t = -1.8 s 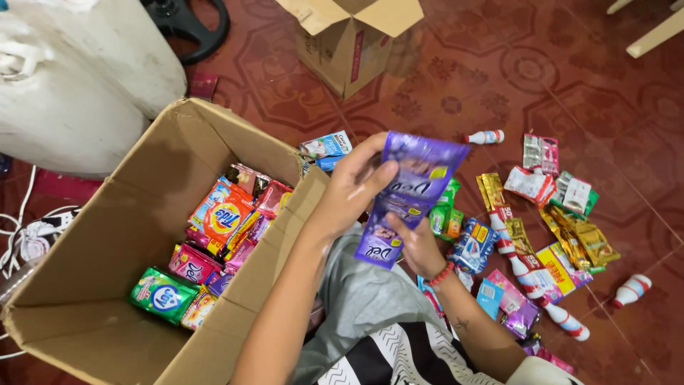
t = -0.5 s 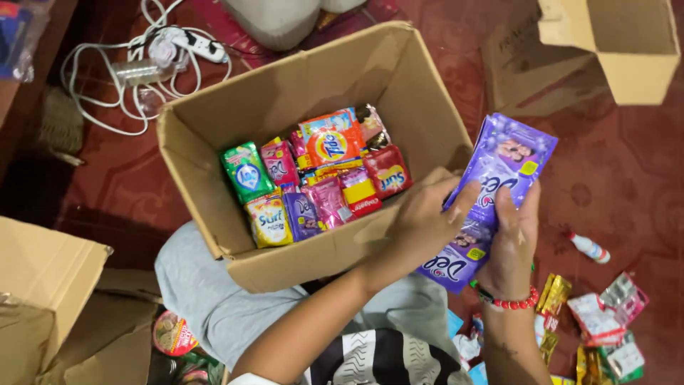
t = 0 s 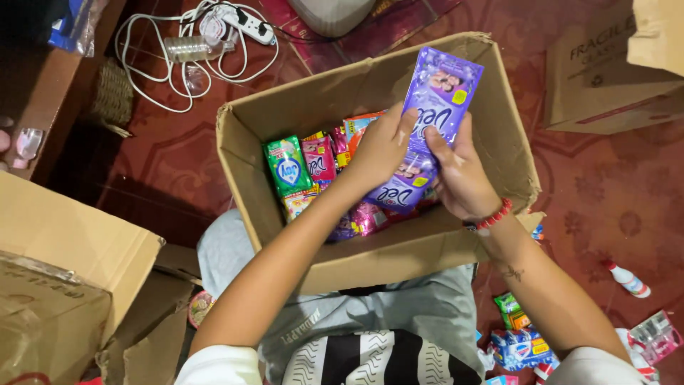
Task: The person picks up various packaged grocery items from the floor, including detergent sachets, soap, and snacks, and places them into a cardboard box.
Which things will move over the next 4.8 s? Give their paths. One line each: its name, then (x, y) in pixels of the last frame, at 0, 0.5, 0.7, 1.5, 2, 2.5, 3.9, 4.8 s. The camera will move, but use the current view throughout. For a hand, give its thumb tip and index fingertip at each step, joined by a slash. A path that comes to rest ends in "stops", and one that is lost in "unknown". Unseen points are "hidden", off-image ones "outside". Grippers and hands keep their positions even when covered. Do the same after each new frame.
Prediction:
purple Del sachet strip: (425, 130) (387, 158) (346, 180) (313, 218) (305, 192) stops
light blue Downy sachet: (473, 346) (473, 346) (473, 346) (473, 346) (473, 346) (473, 346) (479, 335) (535, 364)
left hand: (415, 112)/(416, 116) (344, 85)/(346, 79) (336, 85)/(341, 76) (354, 101)/(357, 92) (431, 128)/(438, 126) (566, 332)/(572, 334) (528, 327)/(529, 329) (546, 348)/(538, 356)
right hand: (433, 130)/(437, 109) (384, 151)/(381, 137) (342, 165)/(342, 158) (314, 205)/(323, 196) (553, 265)/(539, 241) outside/(571, 380) (469, 339)/(492, 350) outside

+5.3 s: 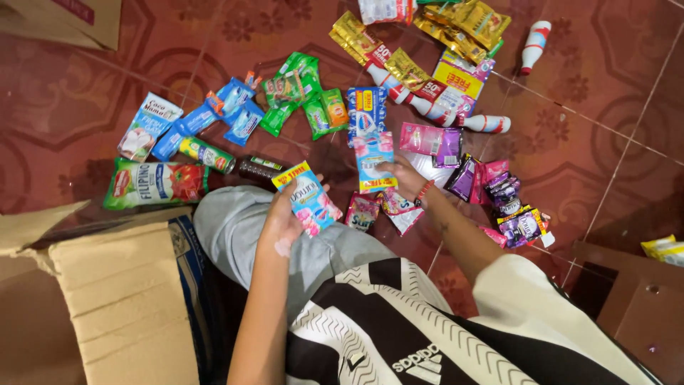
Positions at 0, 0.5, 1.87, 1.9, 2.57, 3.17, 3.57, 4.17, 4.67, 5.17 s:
light blue Downy sachet: (307, 199) (291, 198) outside outside (136, 341) (183, 313) (139, 343) (139, 343) hidden hidden
light blue Downy sachet: (375, 163) (326, 216) outside outside (139, 338) (184, 312) (139, 343) (139, 343) hidden hidden
pink Surf sachet: (362, 212) (362, 212) (362, 212) (362, 212) (362, 212) (362, 212) (362, 212) (362, 212) (362, 212) (329, 149)
left hand: (296, 179)/(312, 174) (274, 184)/(302, 182) outside outside outside outside outside (143, 281)/(146, 260) (284, 151)/(292, 142) (299, 135)/(307, 130)
right hand: (379, 168)/(376, 160) (317, 217)/(309, 199) outside outside (126, 354)/(125, 342) (172, 309)/(154, 293) (84, 357)/(85, 344) (314, 149)/(314, 151) (395, 176)/(394, 166) (341, 152)/(346, 149)

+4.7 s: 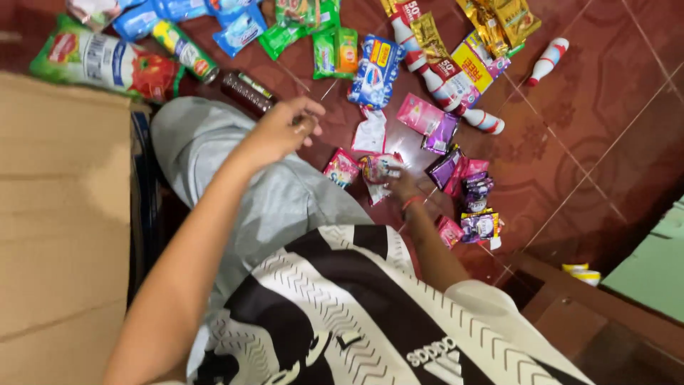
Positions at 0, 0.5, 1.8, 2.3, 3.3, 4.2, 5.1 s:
pink Surf sachet: (341, 168) (334, 134) (328, 109) stops
pink Del sachet: (448, 231) (448, 231) (402, 169) (373, 173) stops
dark purple Downy sachet bundle: (477, 190) (477, 190) (477, 190) (467, 182) (396, 123) (347, 126) (281, 136)
dark purple Downy sachet bundle: (480, 226) (480, 226) (480, 226) (461, 219) (431, 165) (403, 166) (377, 124)
left hand: (313, 128)/(322, 120) (330, 113)/(337, 110) (375, 109)/(387, 105) (359, 118)/(366, 115) (349, 126)/(349, 114) (350, 115)/(345, 114) (283, 114)/(281, 102)
right hand: (386, 180)/(388, 170) (341, 136)/(347, 135) (443, 195)/(445, 189) (463, 187)/(480, 187) (391, 117)/(396, 106) (398, 163)/(415, 158) (373, 120)/(371, 107)

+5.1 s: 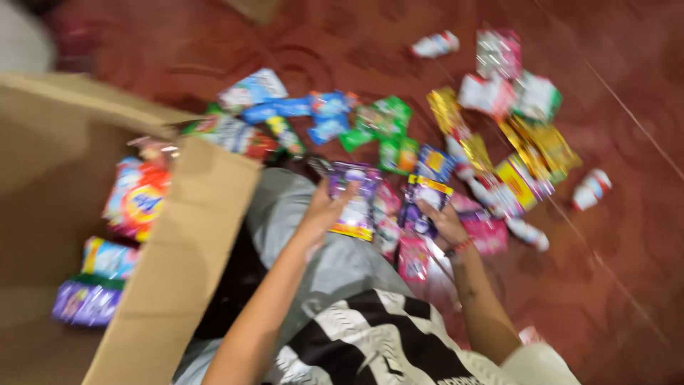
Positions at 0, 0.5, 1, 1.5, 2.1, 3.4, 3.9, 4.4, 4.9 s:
dark purple Downy sachet bundle: (352, 200) (42, 252) outside outside outside outside outside outside outside
dark purple Downy sachet bundle: (424, 205) (196, 200) (60, 229) (137, 248) (187, 276) (210, 264) (189, 262) (175, 274) (178, 279)
left hand: (355, 184)/(353, 177) (13, 251)/(26, 216) outside (14, 278)/outside (22, 274)/outside (28, 274)/outside (29, 270)/outside (26, 274)/outside (30, 276)/outside
right hand: (421, 202)/(419, 192) (204, 171)/(195, 164) (49, 233)/(71, 205) (136, 261)/(129, 240) (191, 272)/(156, 264) (194, 268)/(186, 267) (184, 270)/(169, 278) (185, 270)/(146, 281) (193, 233)/(173, 241)

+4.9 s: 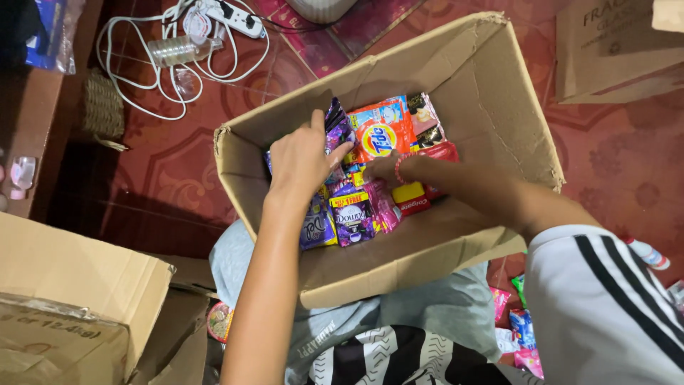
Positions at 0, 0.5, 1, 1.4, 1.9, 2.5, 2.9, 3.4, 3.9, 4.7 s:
dark purple Downy sachet bundle: (338, 130) (338, 134) (344, 146) (329, 160) (338, 168) stops
stack of pink sachets: hidden hidden hidden hidden hidden outside outside outside outside (526, 355)
purple and black Downy sachet: hidden hidden hidden hidden hidden (505, 381) (505, 381) (505, 381) (506, 382) (545, 342)
left hand: (349, 145)/(316, 120) (350, 147)/(317, 120) (331, 119)/(315, 126) (305, 122)/(297, 128) (345, 126)/(339, 125) (568, 372)/(580, 370) (543, 347)/(544, 346) (529, 342)/(535, 345) (525, 353)/(527, 350) (544, 337)/(535, 339)
right hand: (387, 198)/(364, 183) (377, 188)/(369, 183) (355, 138)/(337, 138) (326, 165)/(335, 137) (367, 173)/(369, 156) (509, 366)/(509, 358) outside outside/(526, 376) outside (518, 370)/(536, 369)

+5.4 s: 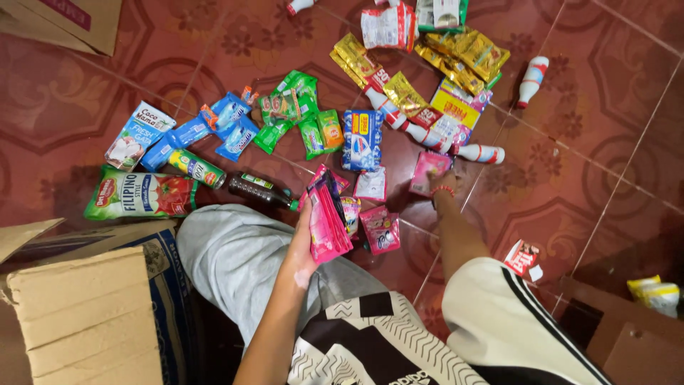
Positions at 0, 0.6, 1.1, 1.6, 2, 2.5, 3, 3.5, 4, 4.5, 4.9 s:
stack of pink sachets: (327, 221) (319, 237) (272, 280) outside outside outside outside outside (114, 328) (114, 360) (111, 364)
purple and black Downy sachet: (329, 190) (321, 206) (264, 252) outside outside outside (120, 327) (118, 340) outside (122, 377) (117, 382)
pink and purple Downy sachet strip: (431, 173) (413, 177) (365, 180) outside outside outside (128, 303) (107, 350) outside outside outside
left hand: (305, 202)/(325, 197) (297, 213)/(319, 207) (229, 253)/(265, 244) outside outside outside outside outside outside outside/(126, 377) outside/(129, 381)
right hand: (423, 173)/(433, 167) (414, 180)/(427, 172) (355, 190)/(370, 157) outside outside outside (126, 319)/(110, 310) (77, 343)/(77, 338) (104, 323)/(84, 321) (141, 344)/(110, 368) (151, 354)/(110, 363)

